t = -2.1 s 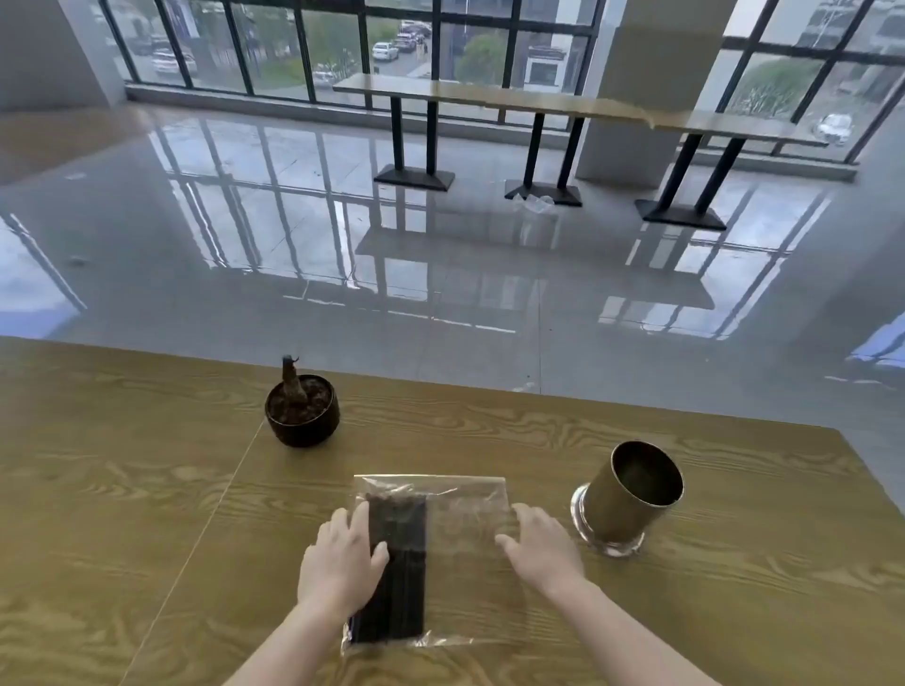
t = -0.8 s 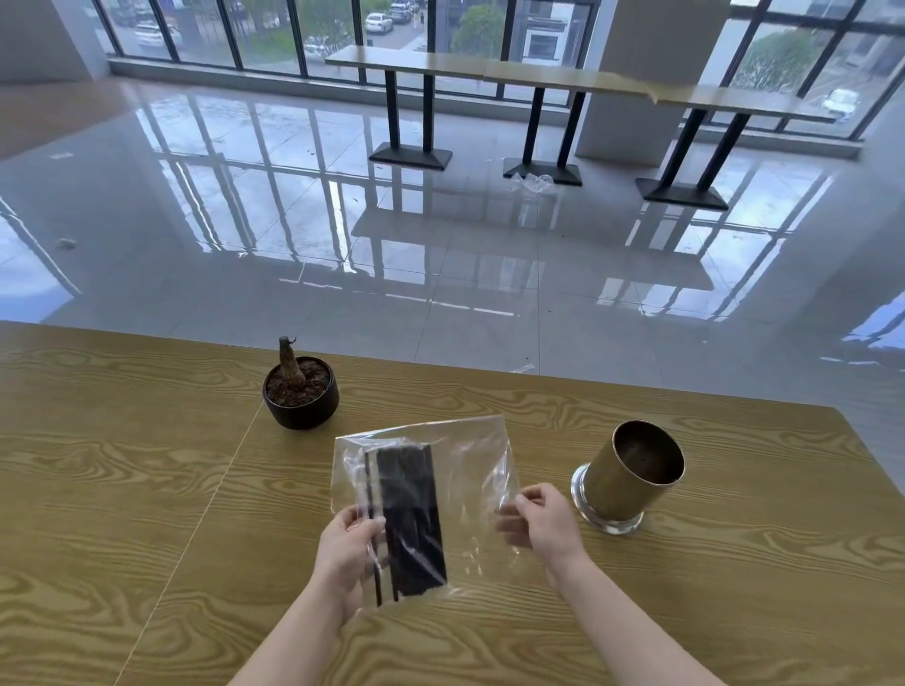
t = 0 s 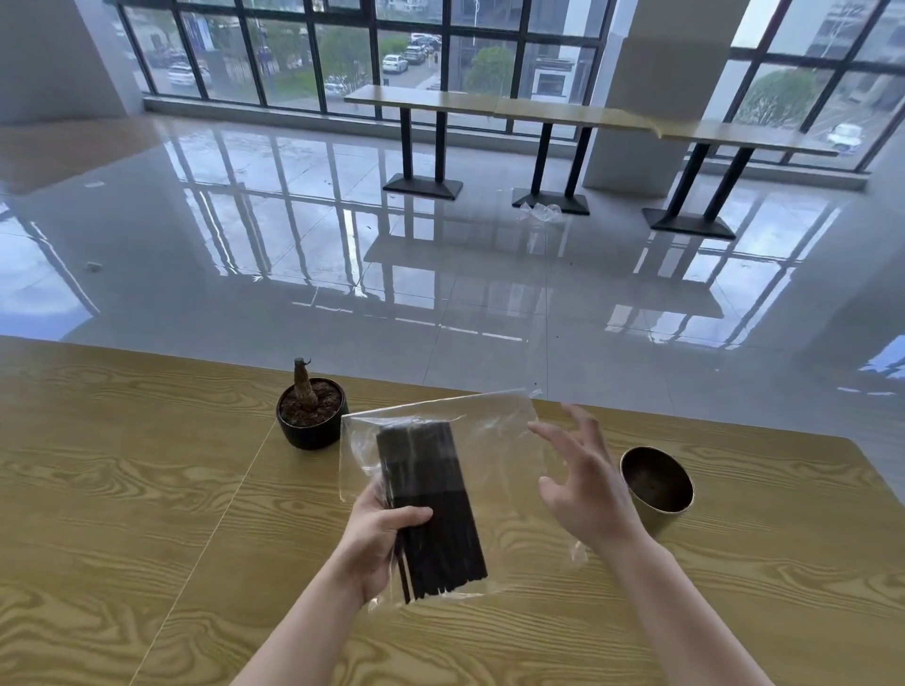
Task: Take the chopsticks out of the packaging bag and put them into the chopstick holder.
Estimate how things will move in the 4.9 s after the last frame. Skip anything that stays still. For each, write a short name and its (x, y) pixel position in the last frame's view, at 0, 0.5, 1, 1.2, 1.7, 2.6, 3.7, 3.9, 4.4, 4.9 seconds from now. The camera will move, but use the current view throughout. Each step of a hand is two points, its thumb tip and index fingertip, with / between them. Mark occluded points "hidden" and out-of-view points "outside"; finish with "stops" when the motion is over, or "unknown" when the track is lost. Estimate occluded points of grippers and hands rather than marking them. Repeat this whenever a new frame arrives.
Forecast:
clear plastic packaging bag: (452, 495) (511, 456) (507, 465) (497, 489) (492, 483) (483, 475) (487, 481) (488, 479) (496, 435) (563, 485)
bundle of black chopsticks: (431, 509) (473, 513) (476, 508) (476, 504) (475, 501) (465, 489) (448, 496) (452, 510) (476, 448) (546, 527)
left hand: (435, 521)/(424, 475) (466, 481)/(470, 434) (477, 486)/(480, 441) (473, 509)/(474, 449) (474, 504)/(467, 456) (475, 482)/(468, 428) (431, 505)/(429, 456) (432, 516)/(431, 463) (397, 427)/(359, 402) (549, 399)/(539, 370)
right hand: (544, 480)/(529, 428) (409, 474)/(419, 438) (448, 413)/(448, 420) (494, 363)/(494, 363) (476, 456)/(478, 432) (477, 452)/(477, 442) (599, 351)/(597, 348) (566, 362)/(570, 338) (543, 339)/(548, 347) (555, 357)/(563, 364)

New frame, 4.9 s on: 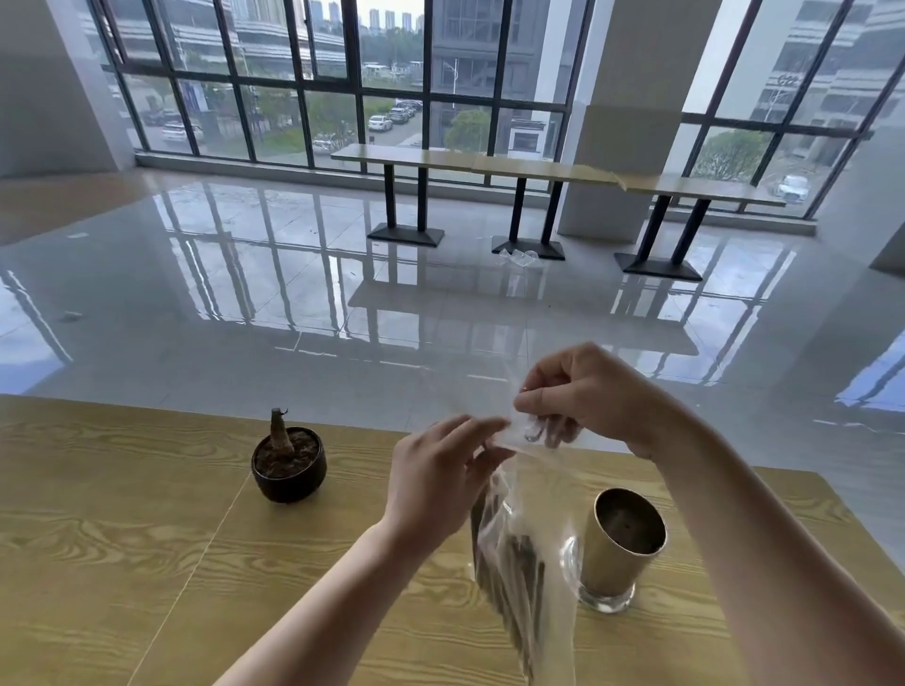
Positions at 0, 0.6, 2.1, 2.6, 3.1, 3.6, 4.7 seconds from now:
clear plastic packaging bag: (526, 530) (510, 489) (457, 412) (425, 407) (394, 386) (396, 396) (433, 400)
bundle of black chopsticks: (509, 573) (509, 545) (466, 500) (475, 488) (449, 472) (448, 475) (500, 482)
left hand: (512, 445)/(503, 416) (480, 451)/(467, 460) (423, 458)/(432, 448) (428, 449)/(436, 417) (408, 431)/(410, 410) (405, 435)/(411, 415) (446, 440)/(434, 430)
right hand: (517, 404)/(525, 411) (552, 366)/(556, 375) (581, 290)/(540, 317) (541, 377)/(539, 372) (622, 368)/(619, 329) (541, 430)/(544, 436) (570, 471)/(569, 432)

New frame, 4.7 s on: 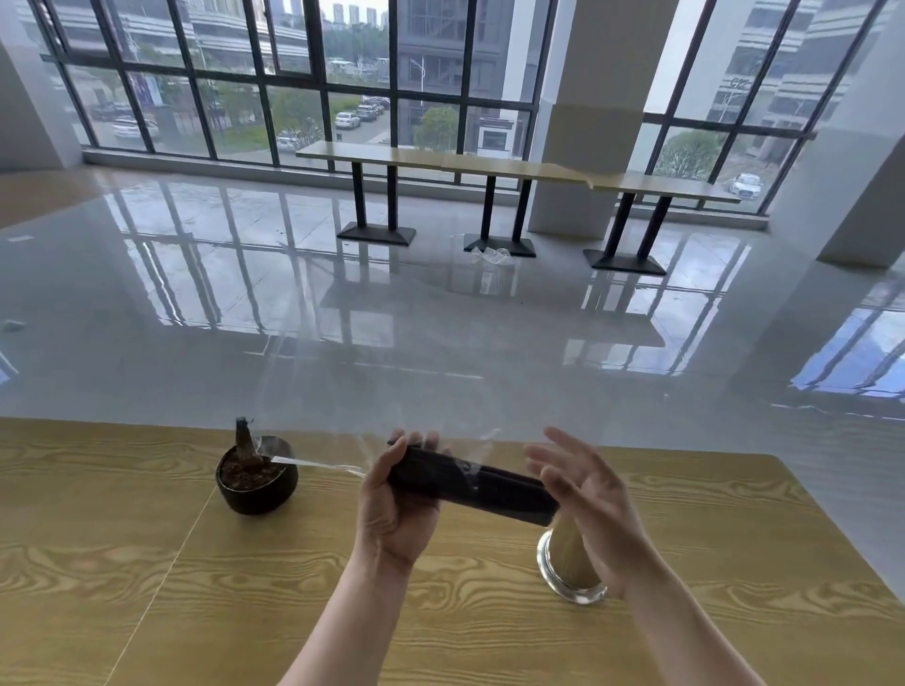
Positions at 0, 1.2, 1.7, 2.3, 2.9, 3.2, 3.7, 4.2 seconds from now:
clear plastic packaging bag: (403, 403) (784, 529) (759, 507) (722, 491) (720, 462) (701, 453) (693, 431) (677, 423)
bundle of black chopsticks: (474, 484) (856, 655) (818, 604) (799, 573) (784, 536) (763, 525) (742, 513) (697, 513)
left hand: (417, 444)/(405, 434) (775, 564)/(786, 567) (750, 545)/(751, 548) (710, 513)/(735, 527) (698, 495)/(720, 501) (673, 489)/(701, 501) (634, 483)/(685, 494) (637, 485)/(690, 496)
right hand: (543, 470)/(541, 430) outside (873, 589)/(873, 601) (846, 542)/(851, 561) (823, 493)/(853, 519) (808, 478)/(832, 495) (809, 454)/(822, 472) (791, 445)/(806, 466)

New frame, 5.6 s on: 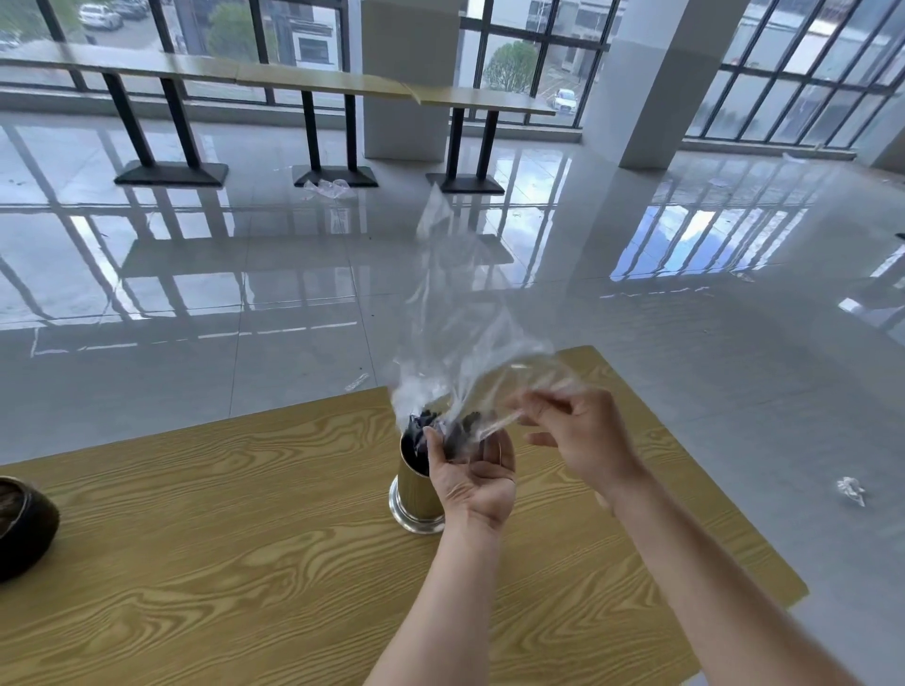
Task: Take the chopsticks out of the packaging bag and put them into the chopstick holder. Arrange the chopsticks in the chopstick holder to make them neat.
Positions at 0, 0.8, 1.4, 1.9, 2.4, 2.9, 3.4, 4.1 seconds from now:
clear plastic packaging bag: (467, 339) (461, 323) (459, 310) (473, 292) (482, 287) (476, 267) (425, 317) (219, 444)
left hand: (434, 420)/(475, 417) (435, 454)/(480, 464) (449, 460)/(430, 445) (464, 460)/(441, 451) (452, 458)/(445, 446) (430, 469)/(437, 423) (329, 403)/(335, 404) (59, 567)/(45, 564)
right hand: (529, 385)/(516, 389) (545, 349)/(530, 361) (536, 328)/(519, 337) (536, 326)/(518, 324) (554, 309)/(535, 308) (561, 280)/(543, 283) (509, 342)/(488, 344) (324, 474)/(329, 463)

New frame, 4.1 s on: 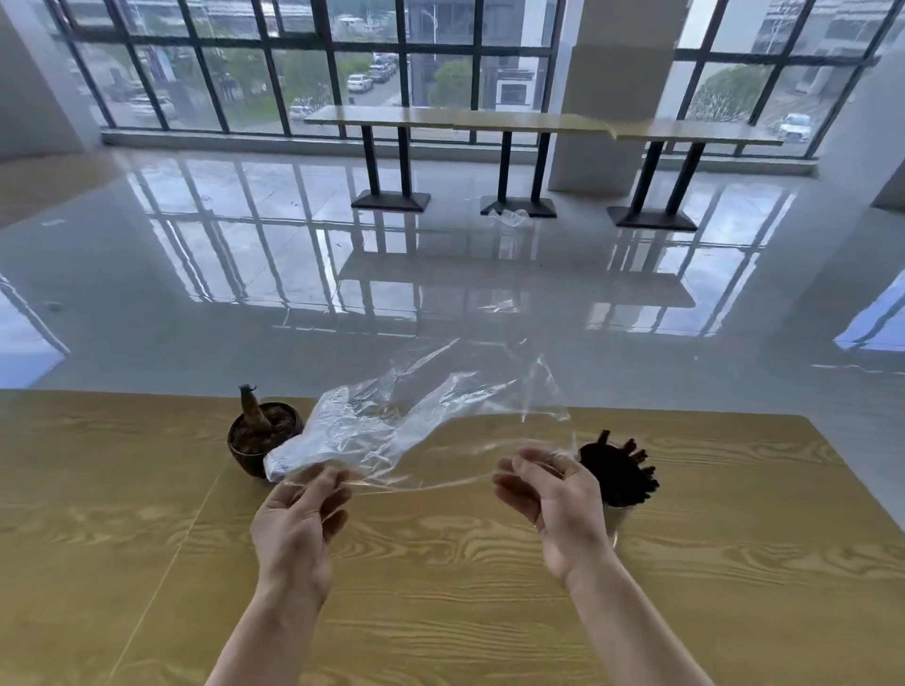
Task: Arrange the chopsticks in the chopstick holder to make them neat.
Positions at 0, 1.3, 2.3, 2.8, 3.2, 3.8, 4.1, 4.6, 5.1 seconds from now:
clear plastic packaging bag: (424, 417) (353, 597) (348, 542) stops
bundle of black chopsticks: (619, 471) (619, 471) (619, 471) (619, 471) (619, 471) (612, 456) (612, 453) (621, 453) (621, 453)
pair of black chopsticks: hidden hidden hidden hidden hidden hidden hidden (578, 427) (586, 403)
left hand: (337, 470)/(330, 464) (278, 663)/(186, 663) (515, 569)/(508, 515) (587, 499)/(581, 455) (618, 498)/(581, 442) (596, 463)/(613, 447) (597, 446)/(599, 445) (579, 413)/(580, 408) (531, 376)/(534, 378)
right hand: (515, 462)/(518, 455) (454, 648)/(478, 679) (607, 556)/(638, 535) (587, 515)/(619, 471) (606, 529)/(624, 458) (605, 439)/(615, 434) (600, 443)/(615, 426) (625, 455)/(644, 419) (643, 446)/(643, 436)

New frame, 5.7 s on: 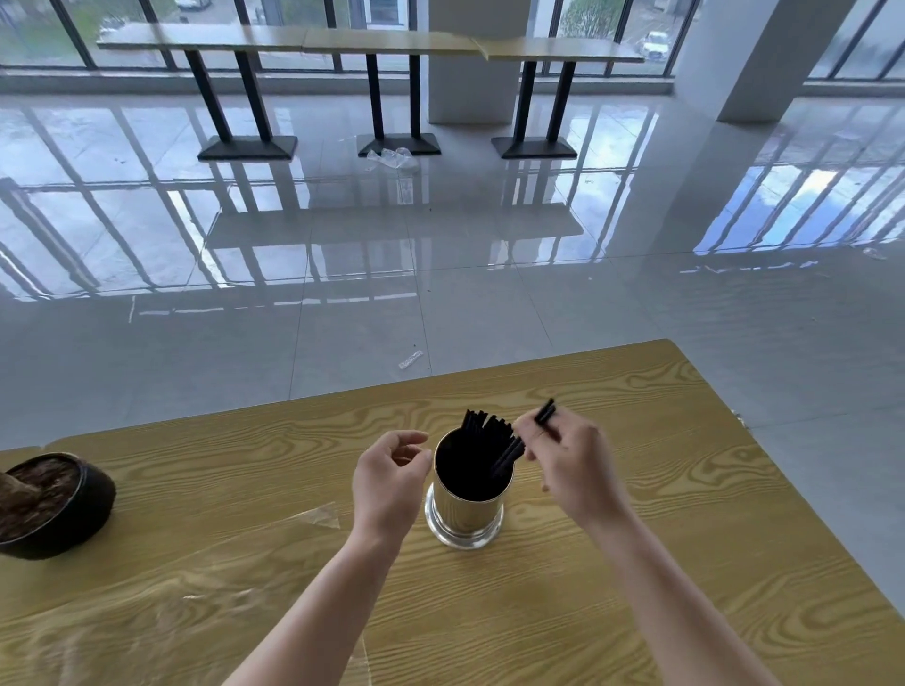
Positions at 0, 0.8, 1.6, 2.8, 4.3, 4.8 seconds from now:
left hand: (427, 453)/(428, 440) (475, 417)/(485, 409) (457, 426)/(461, 415) (366, 451)/(358, 444) (460, 451)/(450, 425) (444, 464)/(450, 414)
right hand: (522, 420)/(522, 444) (497, 456)/(500, 437) (512, 463)/(511, 448) (496, 407)/(485, 427) (498, 464)/(513, 455) (502, 453)/(519, 428)

